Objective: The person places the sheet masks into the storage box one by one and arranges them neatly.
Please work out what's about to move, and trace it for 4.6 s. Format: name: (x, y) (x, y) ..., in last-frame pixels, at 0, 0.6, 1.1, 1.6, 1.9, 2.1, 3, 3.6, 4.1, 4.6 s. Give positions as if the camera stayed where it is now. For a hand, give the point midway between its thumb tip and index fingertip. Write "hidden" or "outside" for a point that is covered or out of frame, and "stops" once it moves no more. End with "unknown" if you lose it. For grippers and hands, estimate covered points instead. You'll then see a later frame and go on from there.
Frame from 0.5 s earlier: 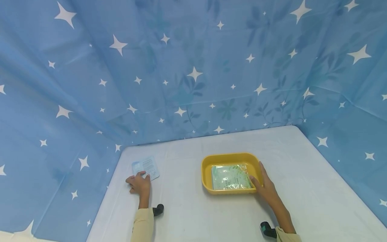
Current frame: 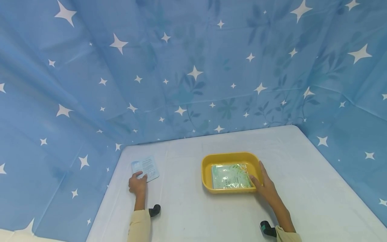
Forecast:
light blue sheet mask packet: (145, 169) (147, 170) (147, 168) (154, 165) (161, 164) (167, 165) (199, 160) (218, 162) (228, 171) (231, 174)
left hand: (145, 175) (141, 176) (142, 171) (146, 167) (151, 164) (159, 163) (191, 155) (211, 155) (223, 162) (226, 166)

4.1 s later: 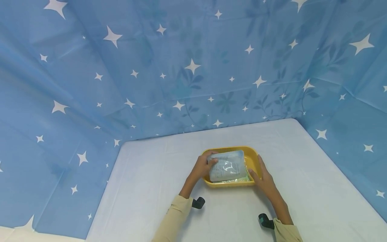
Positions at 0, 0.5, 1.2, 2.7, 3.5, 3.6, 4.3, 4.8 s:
left hand: (222, 157) (225, 161) (225, 163) (222, 169) (203, 174) (201, 173) (195, 182) (190, 183)

